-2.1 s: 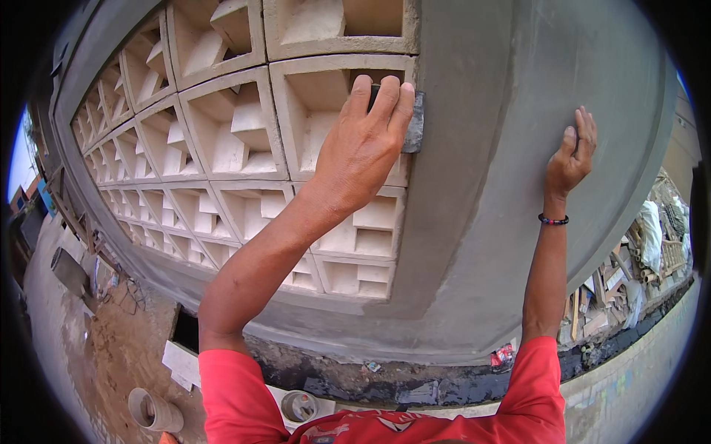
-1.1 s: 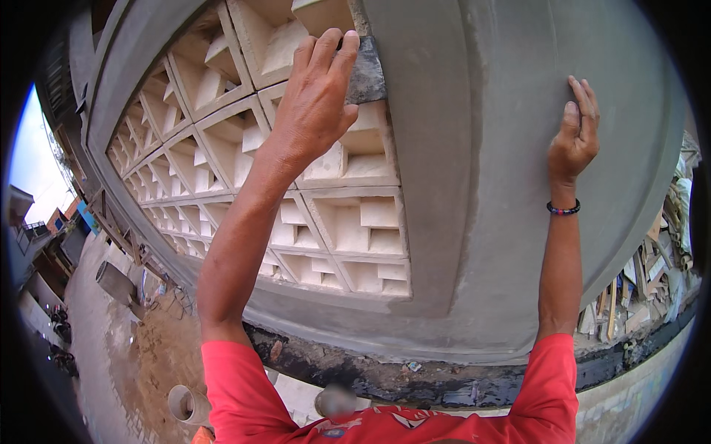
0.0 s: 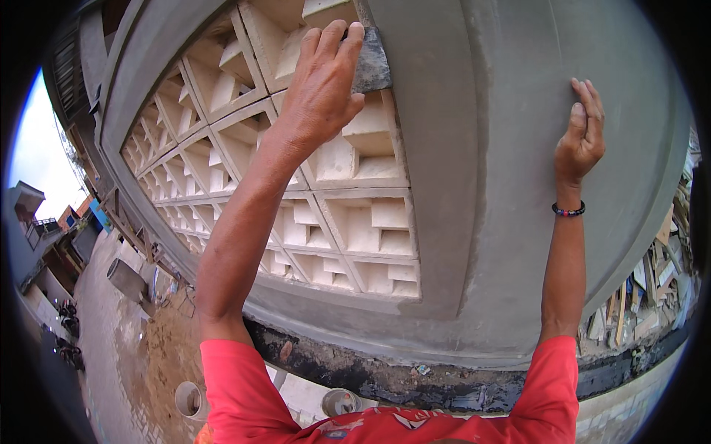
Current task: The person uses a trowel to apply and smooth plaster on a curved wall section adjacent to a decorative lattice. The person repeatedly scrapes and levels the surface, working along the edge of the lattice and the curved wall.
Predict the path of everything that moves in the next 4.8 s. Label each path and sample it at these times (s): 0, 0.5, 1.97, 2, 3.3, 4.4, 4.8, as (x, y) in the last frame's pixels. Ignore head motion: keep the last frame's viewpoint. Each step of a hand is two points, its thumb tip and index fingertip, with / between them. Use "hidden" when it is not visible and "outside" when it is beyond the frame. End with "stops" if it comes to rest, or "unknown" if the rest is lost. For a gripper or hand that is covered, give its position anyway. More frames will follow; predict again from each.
dark rectangular sponge float: (366, 60) (336, 1) (478, 50) (456, 30) outside (367, 50) outside
left hand: (352, 91)/(360, 26) (321, 22)/outside (474, 73)/(434, 8) (467, 66)/(424, 2) outside (376, 88)/(349, 18) outside

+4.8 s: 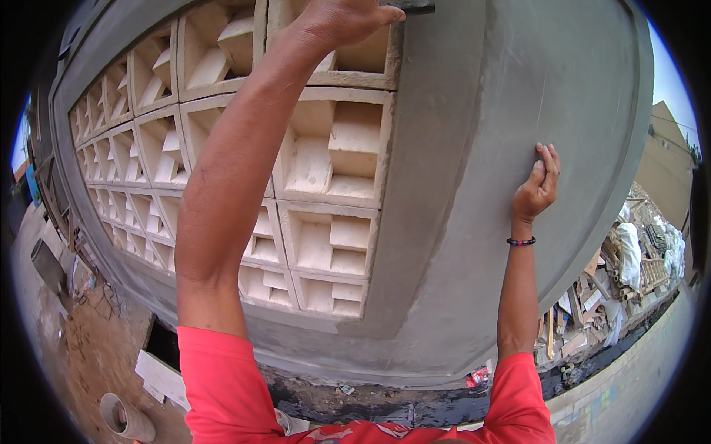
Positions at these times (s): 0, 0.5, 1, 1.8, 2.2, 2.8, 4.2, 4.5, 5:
dark rectangular sponge float: (412, 6) (478, 46) (482, 50) (439, 5) (397, 138) (405, 66) (411, 196) (354, 153) (364, 165)
left hand: (395, 10)/outside (452, 58)/(484, 23) (456, 67)/(484, 35) (422, 6)/outside (382, 173)/(411, 116) (383, 86)/(407, 31) (388, 225)/(424, 182) (341, 182)/(364, 133) (347, 189)/(377, 149)

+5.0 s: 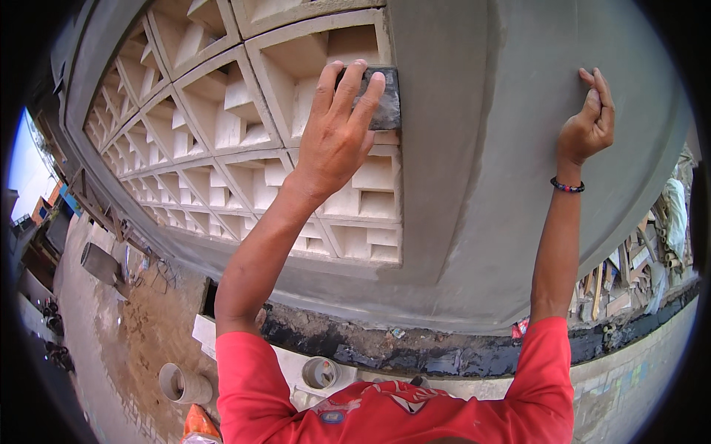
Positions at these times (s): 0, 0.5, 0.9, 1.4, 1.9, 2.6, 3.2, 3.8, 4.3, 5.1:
dark rectangular sponge float: (372, 98) (381, 168) (378, 131) (390, 177) (382, 130) (376, 71) (361, 75) (391, 154) (358, 139) (422, 305)
left hand: (360, 127)/(382, 78) (372, 189)/(390, 155) (365, 155)/(383, 114) (377, 192)/(396, 164) (370, 152)/(386, 115) (356, 90)/(372, 43) (350, 103)/(362, 52) (377, 172)/(400, 143) (352, 172)/(346, 108) (382, 341)/(424, 273)
right hand: (597, 93)/(594, 71) (598, 92)/(594, 70) (598, 91)/(595, 68) (601, 90)/(597, 68) (599, 92)/(594, 69) (600, 93)/(595, 69) (601, 92)/(595, 68) (605, 93)/(599, 71) (598, 93)/(595, 72) (477, 264)/(421, 261)

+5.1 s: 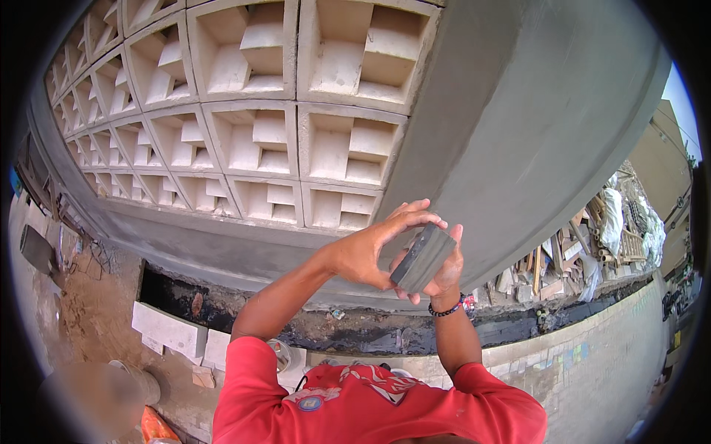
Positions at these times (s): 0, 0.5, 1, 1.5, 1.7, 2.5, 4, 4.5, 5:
dark rectangular sponge float: (422, 258) (495, 155) (466, 136) (463, 162) (474, 110) (461, 197) (418, 206) (412, 229) (426, 221)
left hand: (394, 293)/(436, 223) (337, 246)/(319, 189) (329, 288)/(322, 259) (329, 295)/(326, 273) (328, 297)/(327, 278) (304, 332)/(304, 319) (283, 176)/(268, 144) (280, 169)/(279, 142) (284, 178)/(279, 150)
right hand: (459, 226)/(414, 221) (481, 189)/(535, 145) (451, 158)/(462, 132) (452, 179)/(470, 154) (447, 140)/(473, 111) (441, 209)/(468, 193) (388, 213)/(413, 204) (389, 232)/(410, 223) (398, 223)/(422, 217)

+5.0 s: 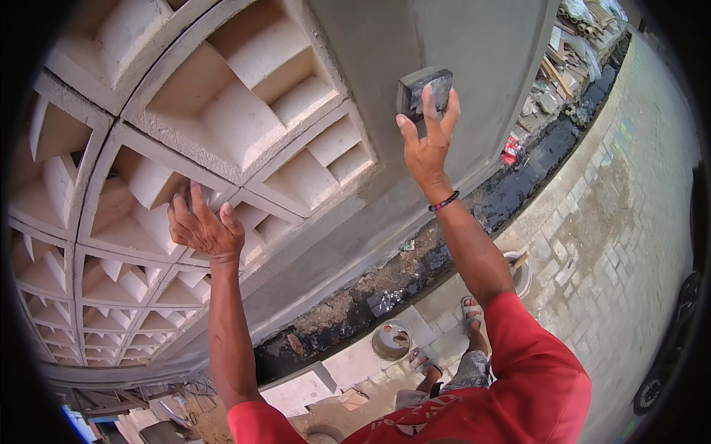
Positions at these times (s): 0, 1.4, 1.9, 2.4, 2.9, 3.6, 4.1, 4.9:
dark rectangular sponge float: (425, 93) (412, 114) (409, 132) (399, 111) (409, 107) (414, 99) (406, 131) (397, 166)
left hand: (225, 205)/(194, 184) (224, 201)/(188, 184) (221, 199)/(183, 186) (222, 197)/(184, 185) (229, 196)/(193, 183) (224, 198)/(186, 185) (221, 197)/(181, 184) (213, 194)/(173, 182)
right hand: (395, 124)/(417, 93) (384, 138)/(397, 113) (384, 150)/(391, 128) (375, 139)/(383, 116) (388, 135)/(393, 112) (382, 124)/(397, 100) (371, 66)/(376, 33) (372, 179)/(393, 163)

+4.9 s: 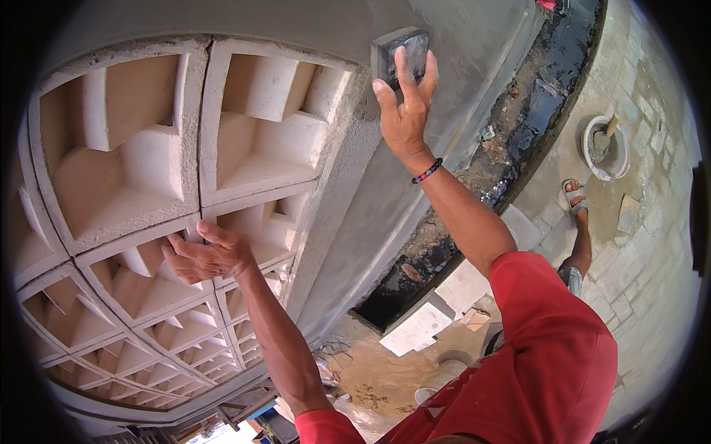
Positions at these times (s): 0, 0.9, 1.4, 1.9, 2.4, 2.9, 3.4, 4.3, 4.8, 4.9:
dark rectangular sponge float: (400, 58) (413, 81) (406, 54) (451, 67) (435, 62) (411, 109) (405, 44) outside outside hidden
left hand: (199, 221)/(168, 232) (199, 221)/(169, 231) (196, 221)/(166, 230) (197, 221)/(170, 231) (198, 225)/(169, 234) (198, 223)/(169, 232) (209, 218)/(176, 225) (226, 210)/(196, 214) (236, 198)/(200, 205) (236, 193)/(201, 199)
right hand: (376, 89)/(392, 57) (388, 105)/(407, 75) (373, 88)/(393, 57) (440, 72)/(461, 59) (417, 68)/(439, 53) (387, 124)/(409, 103) (378, 72)/(409, 35) (226, 8)/outside unknown

